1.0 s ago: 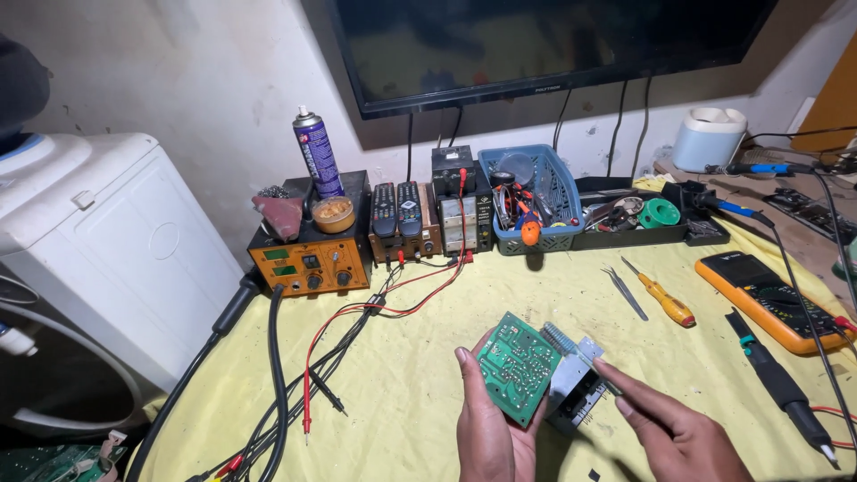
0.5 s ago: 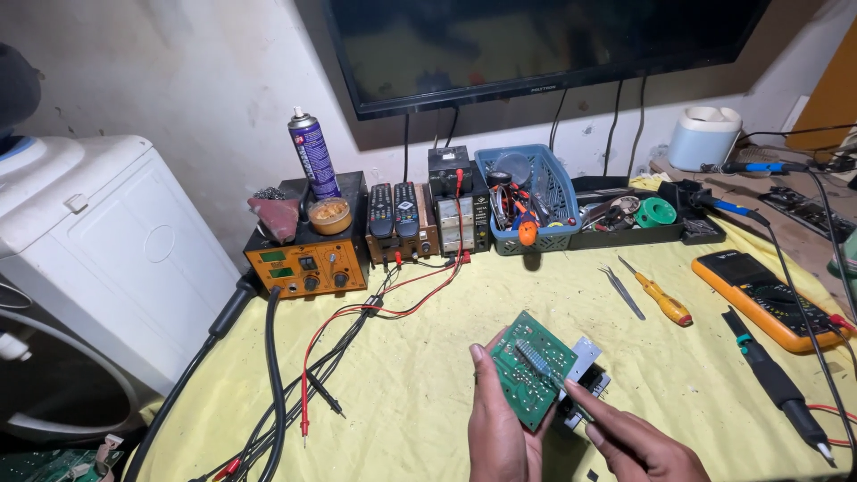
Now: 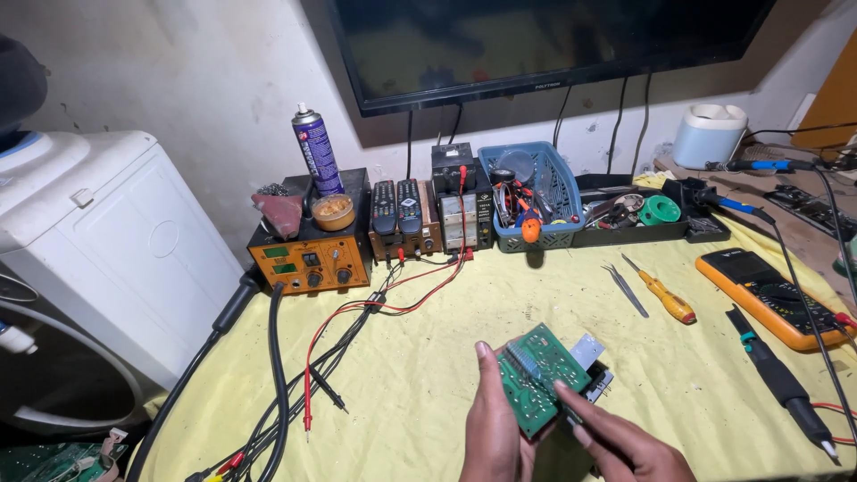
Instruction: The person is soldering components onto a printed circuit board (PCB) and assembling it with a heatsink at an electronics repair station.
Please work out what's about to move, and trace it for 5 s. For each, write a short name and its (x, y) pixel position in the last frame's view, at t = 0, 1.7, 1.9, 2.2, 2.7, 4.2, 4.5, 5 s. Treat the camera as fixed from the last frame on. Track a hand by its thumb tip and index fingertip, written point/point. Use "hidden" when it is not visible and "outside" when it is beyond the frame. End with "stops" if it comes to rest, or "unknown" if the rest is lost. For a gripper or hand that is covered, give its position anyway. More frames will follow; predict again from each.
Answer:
green circuit board: (540, 378) (504, 353) (507, 356) (533, 368) (540, 370) (560, 376) (560, 377) (514, 367)
grey-green toothbrush: (562, 404) hidden (593, 448) (600, 380) (607, 372) (628, 376) (626, 377) (654, 373)
left hand: (475, 341)/(498, 358) (436, 328)/(492, 324) (441, 329)/(496, 324) (468, 331)/(524, 327) (481, 336)/(531, 325) (533, 376)/(515, 342) (521, 374)/(511, 345) (490, 382)/(470, 356)

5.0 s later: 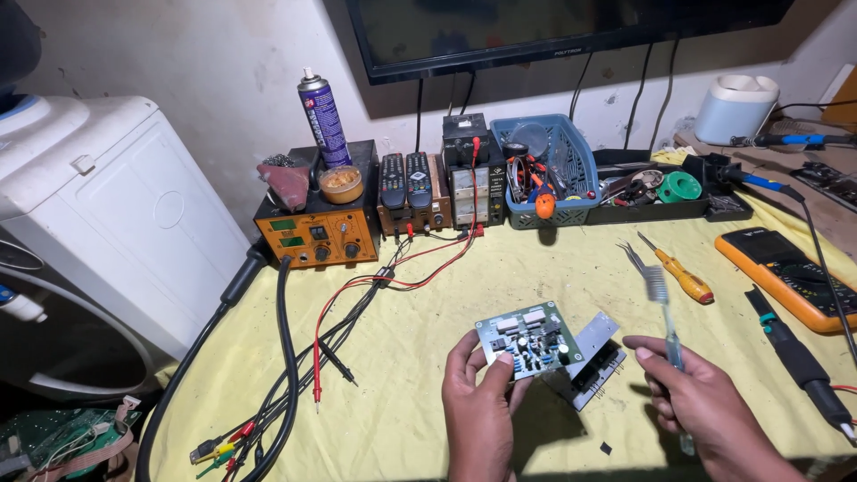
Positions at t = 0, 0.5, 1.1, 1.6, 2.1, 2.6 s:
green circuit board: (529, 341) (500, 352) (492, 353) (511, 359) (525, 378) (525, 377)
grey-green toothbrush: (672, 351) (611, 311) (568, 255) (565, 245) (605, 361) (599, 362)
aluminium heatsink with transistors: (589, 363) (581, 363) (540, 281) (532, 274) stops
left hand: (505, 357)/(483, 330) (478, 369)/(455, 347) (471, 369)/(450, 349) (486, 372)/(466, 349) (507, 385)/(487, 356) (512, 387)/(495, 358)
right hand: (640, 351)/(622, 341) (618, 351)/(584, 293) (559, 282)/(565, 249) (558, 269)/(559, 242) (610, 375)/(605, 358) (611, 376)/(602, 362)

